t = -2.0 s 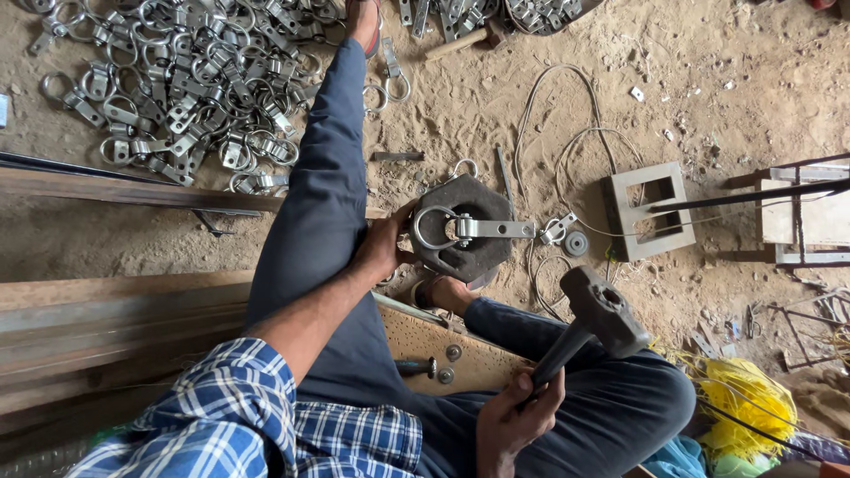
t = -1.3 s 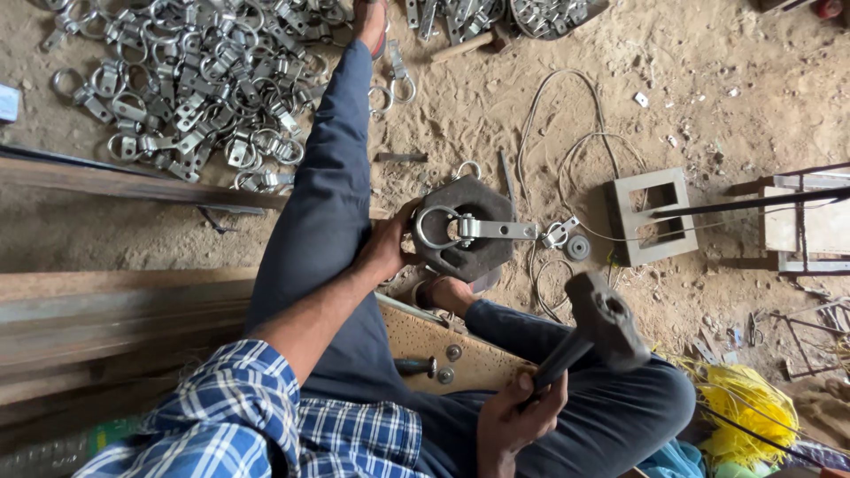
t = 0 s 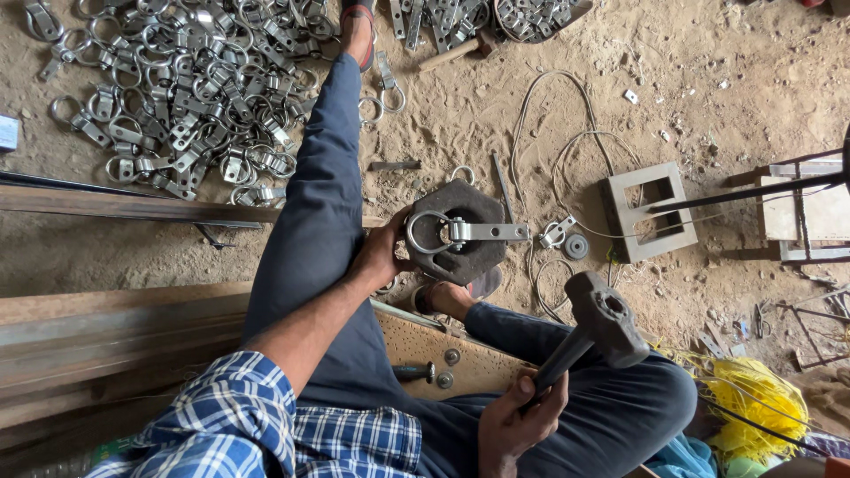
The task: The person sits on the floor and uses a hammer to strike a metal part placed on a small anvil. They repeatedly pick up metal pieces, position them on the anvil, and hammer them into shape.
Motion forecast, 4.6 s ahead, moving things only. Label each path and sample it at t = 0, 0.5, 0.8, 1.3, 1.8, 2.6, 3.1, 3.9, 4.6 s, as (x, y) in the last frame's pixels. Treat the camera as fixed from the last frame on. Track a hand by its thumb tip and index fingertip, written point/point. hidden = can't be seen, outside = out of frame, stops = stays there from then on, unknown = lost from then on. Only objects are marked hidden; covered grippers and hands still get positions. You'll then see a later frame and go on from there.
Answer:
dark metal-handled hammer: (580, 341) (556, 324) (514, 268) (469, 239) (465, 252) stops
left hand: (416, 259)/(412, 207) (420, 268)/(415, 209) (405, 220)/(414, 217) (414, 238)/(414, 215) (417, 190)/(468, 163) (440, 252)/(444, 201) (467, 270)/(479, 209) (398, 323)/(433, 259) (398, 315)/(433, 258)
right hand: (529, 377)/(560, 363) (517, 365)/(548, 348) (500, 319)/(531, 298) (472, 301)/(485, 261) (491, 242)/(528, 193) (473, 268)/(476, 250) (490, 264)/(498, 233) (502, 216)/(503, 195) (503, 204)/(499, 179)

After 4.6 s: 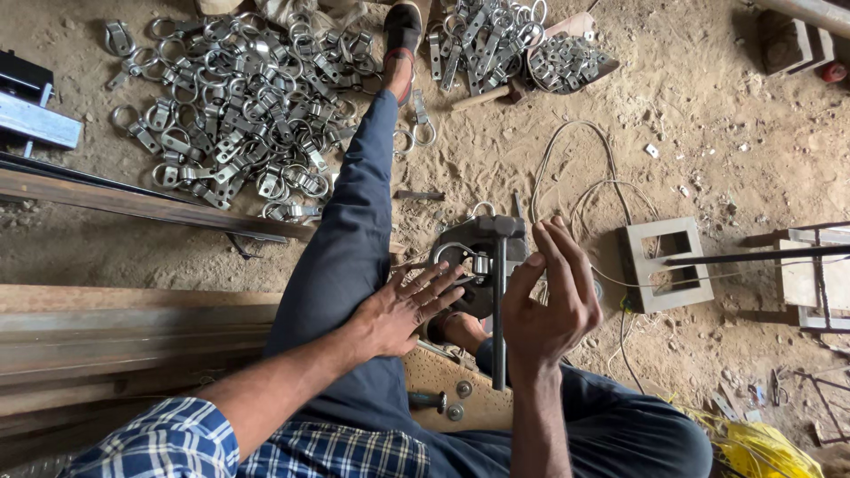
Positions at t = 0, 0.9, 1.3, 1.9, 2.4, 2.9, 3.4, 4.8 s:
left hand: (421, 341)/(461, 289) (428, 318)/(451, 287) (430, 306)/(454, 292) (430, 314)/(452, 261) (418, 304)/(446, 261) (415, 299)/(451, 261) (417, 299)/(448, 261) (429, 304)/(454, 266)
right hand: (543, 249)/(542, 225) (729, 284)/(765, 280) (665, 309)/(683, 302) (548, 227)/(556, 213) (577, 252)/(578, 234) (575, 269)/(621, 226) (574, 270)/(631, 228) (504, 227)/(509, 201)

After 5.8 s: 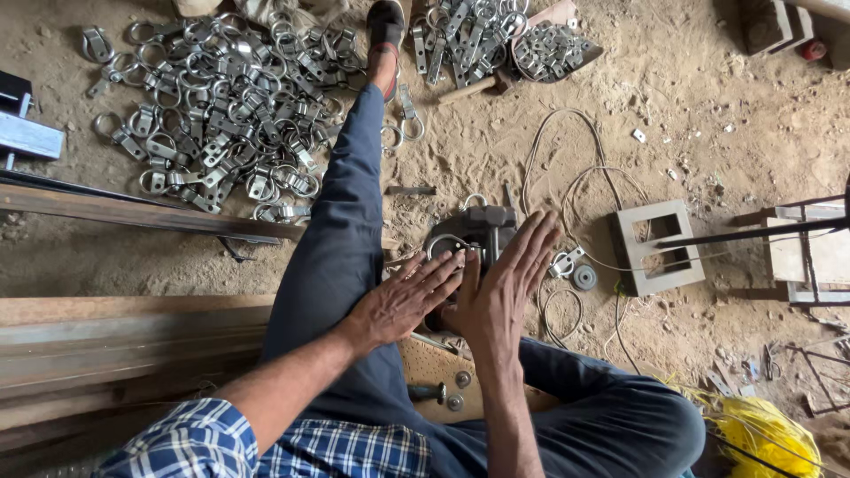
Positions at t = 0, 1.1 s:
left hand: (426, 292)/(464, 270) (443, 294)/(447, 282)
right hand: (473, 249)/(535, 214) (535, 254)/(582, 222)

